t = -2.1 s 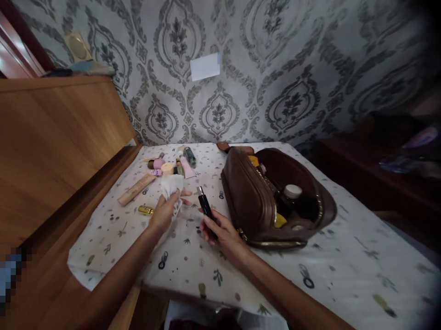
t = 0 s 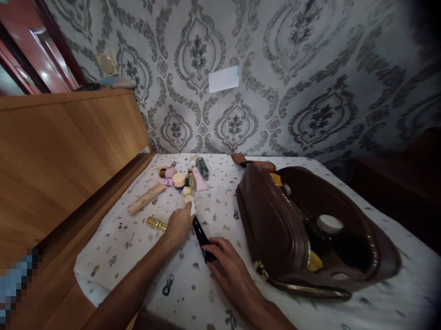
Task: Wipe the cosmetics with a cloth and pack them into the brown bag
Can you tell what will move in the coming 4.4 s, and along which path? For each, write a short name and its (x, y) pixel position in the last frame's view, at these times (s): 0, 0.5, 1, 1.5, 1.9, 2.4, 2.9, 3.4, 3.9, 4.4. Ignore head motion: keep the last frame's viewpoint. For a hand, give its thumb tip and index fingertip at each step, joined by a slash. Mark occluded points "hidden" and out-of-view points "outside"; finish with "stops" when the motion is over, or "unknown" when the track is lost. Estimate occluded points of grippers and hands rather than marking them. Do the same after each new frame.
white wiping cloth: (192, 207) (192, 165) (185, 148) (214, 231) (202, 210) (204, 228) (198, 245) (200, 241) (211, 224) (215, 225)
black tube with silver tip: (202, 238) (200, 236) (202, 234) (213, 254) stops
amber and gold bottle with black cap: hidden hidden hidden (224, 230) (221, 230) (212, 248) (206, 243) (204, 236) (215, 228) (224, 230)
left hand: (192, 214)/(194, 211) (195, 166)/(191, 163) (194, 151)/(194, 152) (223, 219)/(218, 218) (207, 215)/(206, 201) (211, 224)/(206, 239) (205, 213)/(202, 227) (200, 207)/(203, 224) (213, 223)/(221, 228) (219, 227)/(217, 237)
right hand: (215, 262)/(201, 250) (214, 263)/(200, 253) (214, 255)/(205, 241) (229, 236)/(219, 228) (223, 236)/(219, 230) (213, 245)/(209, 247) (208, 249)/(205, 244) (203, 250)/(209, 246) (205, 238)/(210, 238) (217, 232)/(220, 233)

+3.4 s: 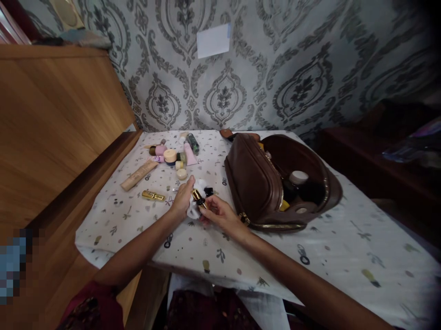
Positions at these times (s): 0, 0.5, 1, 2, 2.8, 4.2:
white wiping cloth: (195, 204) (204, 188) (208, 190) (191, 202) (202, 191) (201, 196)
amber and gold bottle with black cap: (199, 199) (209, 192) (216, 192) (203, 197) (205, 191) (214, 194)
left hand: (194, 174)/(197, 191) (207, 186)/(213, 192) (212, 189)/(210, 199) (191, 176)/(196, 198) (205, 188)/(203, 192) (206, 190)/(205, 203)
right hand: (199, 208)/(203, 207) (200, 200)/(204, 201) (211, 193)/(213, 195) (206, 204)/(208, 202) (210, 201)/(212, 203) (209, 200)/(214, 191)

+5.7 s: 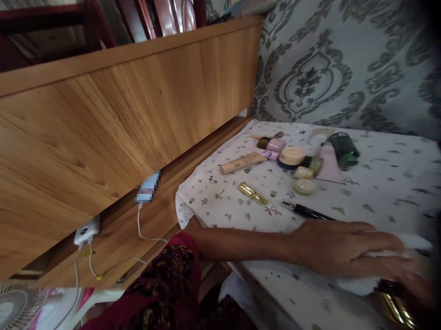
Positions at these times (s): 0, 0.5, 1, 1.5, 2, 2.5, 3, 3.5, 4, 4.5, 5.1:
white wiping cloth: (369, 275) (355, 259) (358, 278) (389, 289) (381, 287) (379, 285) (368, 282) (394, 293) (381, 294) (346, 257) (283, 199)
black tube with silver tip: (310, 213) (310, 213) (310, 213) (310, 213) (310, 213) (310, 213) (310, 213) (310, 213) (310, 213) (310, 213) (334, 222)
amber and gold bottle with black cap: (394, 303) (373, 269) outside hidden hidden hidden hidden hidden hidden hidden hidden
left hand: (402, 273)/(408, 274) (389, 238)/(387, 253) (433, 254)/(395, 280) outside/(403, 286) (435, 269)/(388, 285) (421, 266)/(386, 285) (407, 261)/(370, 278) outside/(404, 294) outside/(406, 297) (407, 245)/(361, 252) (302, 193)/(287, 198)

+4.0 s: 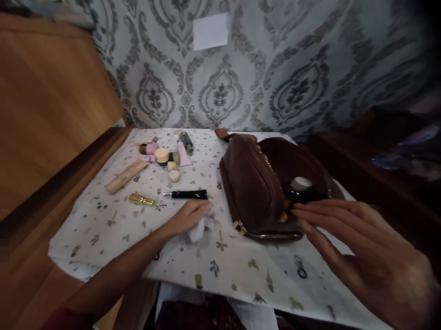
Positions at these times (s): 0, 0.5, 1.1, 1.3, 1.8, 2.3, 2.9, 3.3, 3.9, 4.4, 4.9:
white wiping cloth: (200, 227) (184, 217) (151, 197) (176, 193) (191, 205) (195, 203) (189, 202) (186, 201) (162, 154) (157, 156) (186, 220)
black tube with silver tip: (187, 194) (187, 194) (177, 198) (191, 199) stops
blue jar with peach lid: (162, 156) (162, 156) (162, 156) (162, 156) (162, 156) (162, 156) (162, 156) (162, 156) (162, 156) (160, 160) (196, 195)
left hand: (213, 204)/(209, 219) (196, 196)/(190, 209) (158, 187)/(155, 194) (183, 191)/(180, 194) (198, 204)/(195, 202) (198, 204)/(196, 201) (191, 211)/(198, 204) (188, 199)/(185, 205) (164, 163)/(163, 148) (162, 164)/(159, 151) (199, 202)/(187, 182)
right hand: (300, 225)/(285, 218) (204, 220)/(197, 205) (195, 216)/(187, 203) (249, 234)/(234, 220) (272, 240)/(258, 223) (230, 263)/(224, 258) (195, 215)/(187, 208) (201, 206)/(196, 201) (200, 210)/(195, 206) (200, 211)/(195, 209) (202, 206)/(195, 193)

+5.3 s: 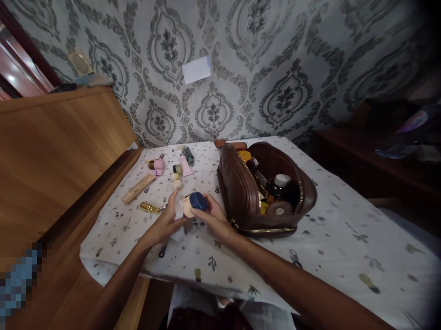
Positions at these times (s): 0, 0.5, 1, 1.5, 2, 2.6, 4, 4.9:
white wiping cloth: (181, 213) (186, 208) (196, 211) (194, 205) (199, 200) (176, 223) (184, 226) (192, 232)
blue jar with peach lid: (196, 204) (192, 214) (200, 221) (196, 215) (193, 207) (186, 218) (193, 209) (195, 205)
left hand: (187, 216)/(180, 192) (185, 214)/(190, 204) (202, 216)/(198, 209) (193, 204)/(197, 207) (187, 189)/(200, 197) (185, 198)/(189, 208) (181, 190)/(189, 200) (189, 194)/(194, 199)
right hand: (192, 209)/(195, 200) (190, 224)/(190, 206) (193, 223)/(192, 213) (190, 223)/(192, 215) (191, 210)/(189, 204) (192, 208)/(186, 219) (186, 220)/(191, 195) (189, 213)/(199, 196)

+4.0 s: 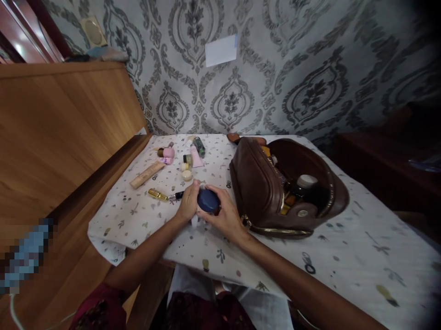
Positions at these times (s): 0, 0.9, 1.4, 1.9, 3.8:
white wiping cloth: (196, 216) (205, 223) (202, 223) (203, 211) (256, 149)
blue jar with peach lid: (208, 201) (211, 197) (208, 201) (215, 193) (314, 117)
left hand: (198, 180)/(202, 192) (205, 185)/(208, 191) (203, 181)/(210, 190) (211, 178)/(207, 190) (277, 143)/(278, 139)
right hand: (198, 211)/(205, 187) (202, 204)/(213, 189) (205, 210)/(203, 191) (216, 204)/(204, 191) (307, 120)/(318, 103)

